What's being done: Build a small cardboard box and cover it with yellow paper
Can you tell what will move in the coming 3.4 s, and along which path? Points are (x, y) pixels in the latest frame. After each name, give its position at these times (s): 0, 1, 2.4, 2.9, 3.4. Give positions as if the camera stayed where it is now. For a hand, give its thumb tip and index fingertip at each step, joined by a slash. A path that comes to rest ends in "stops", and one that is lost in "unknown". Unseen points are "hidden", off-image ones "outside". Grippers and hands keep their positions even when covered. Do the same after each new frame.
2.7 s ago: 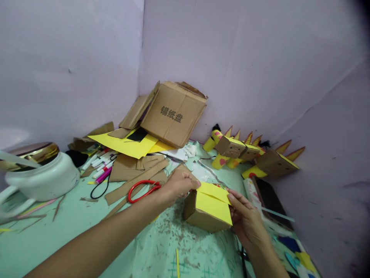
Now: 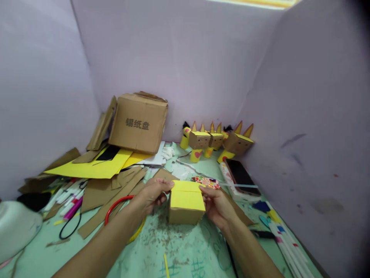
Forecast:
long yellow paper strip: (187, 186) (187, 189) (186, 188) (186, 187) (195, 181)
scissors with red and yellow handles: (125, 210) (125, 210) (125, 210) (125, 210) (140, 202)
left hand: (178, 183)/(170, 187) (172, 186)/(171, 186) (175, 182)/(170, 186) (177, 180)/(170, 185) (127, 222)/(134, 210)

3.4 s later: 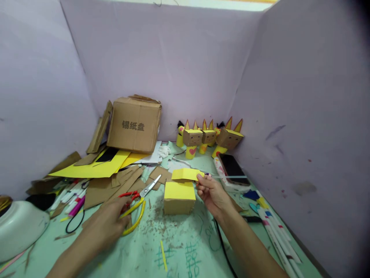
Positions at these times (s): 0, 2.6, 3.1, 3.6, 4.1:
long yellow paper strip: (187, 175) (174, 184) (169, 189) (169, 189) (149, 200)
scissors with red and yellow handles: (139, 198) (176, 221) (160, 222) (120, 200) (113, 203)
short yellow paper offcut: hidden hidden (184, 201) (162, 244) (162, 244)
left hand: (127, 215)/(133, 205) (179, 233)/(177, 216) (167, 225)/(176, 208) (119, 203)/(122, 198) (149, 210)/(153, 196)
right hand: (196, 175)/(201, 178) (189, 193)/(189, 194) (179, 203)/(185, 207) (178, 245)/(173, 250) (183, 218)/(184, 228)

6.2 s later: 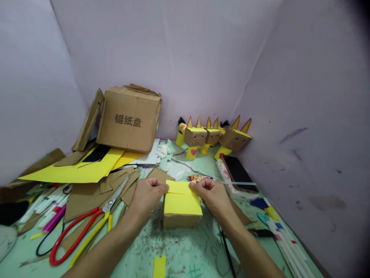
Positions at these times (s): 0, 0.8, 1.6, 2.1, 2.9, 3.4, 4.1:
long yellow paper strip: (179, 188) (182, 187) (180, 191) (180, 191) (180, 189) (185, 183) (185, 267)
left hand: (168, 187)/(163, 191) (170, 189)/(177, 189) (165, 189)/(174, 187) (165, 188)/(173, 186) (167, 187)/(175, 186) (170, 182)/(174, 187) (159, 277)/outside
right hand: (191, 184)/(199, 192) (192, 184)/(190, 183) (194, 186)/(187, 193) (192, 188)/(183, 186) (194, 185)/(186, 185) (195, 186)/(192, 185) (207, 255)/(211, 275)

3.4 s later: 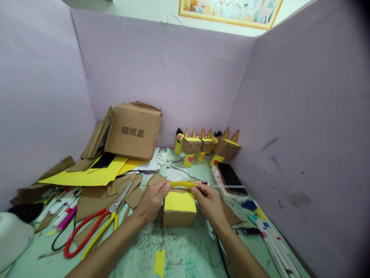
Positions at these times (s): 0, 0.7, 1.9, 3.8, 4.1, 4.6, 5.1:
long yellow paper strip: (182, 185) (182, 255) (183, 255) (178, 257) (177, 258) stops
floral hot glue gun: (201, 184) (201, 184) (264, 236) (208, 272) (200, 261) (199, 259) (197, 258)
short yellow paper offcut: (160, 262) (160, 262) (161, 261) (129, 214) stops
left hand: (170, 182)/(173, 188) (160, 259)/outside (159, 264)/(158, 263) outside outside outside outside
right hand: (191, 187)/(188, 187) (201, 246)/(204, 264) (231, 247)/(240, 253) outside/(195, 273) outside/(190, 271) (188, 276)/(190, 265) (188, 276)/(190, 268)

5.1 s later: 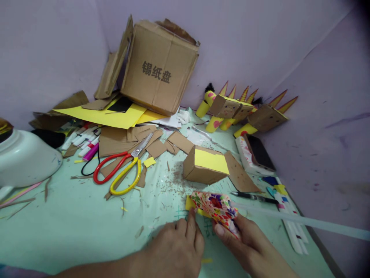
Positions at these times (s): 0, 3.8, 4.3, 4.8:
floral hot glue gun: (217, 208) (224, 219) (222, 219) (225, 222)
left hand: (198, 245)/(198, 224) (178, 191)/(181, 194) (180, 194)/(180, 202) (183, 199)/(180, 208)
right hand: (214, 221)/(208, 214) (220, 231)/(212, 223) (219, 233)/(211, 222) (223, 238)/(215, 222)

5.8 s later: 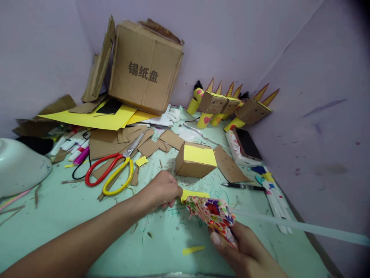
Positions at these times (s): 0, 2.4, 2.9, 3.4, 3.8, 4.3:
long yellow paper strip: (194, 196) (194, 198) (194, 198) (195, 207) (175, 172) (172, 154)
floral hot glue gun: (214, 214) hidden (225, 221) (259, 188) (215, 137) (195, 131)
left hand: (178, 197)/(177, 199) (176, 199)/(179, 202) (176, 199)/(178, 202) (175, 196)/(172, 201) (162, 163)/(152, 170) (158, 150)/(150, 161)

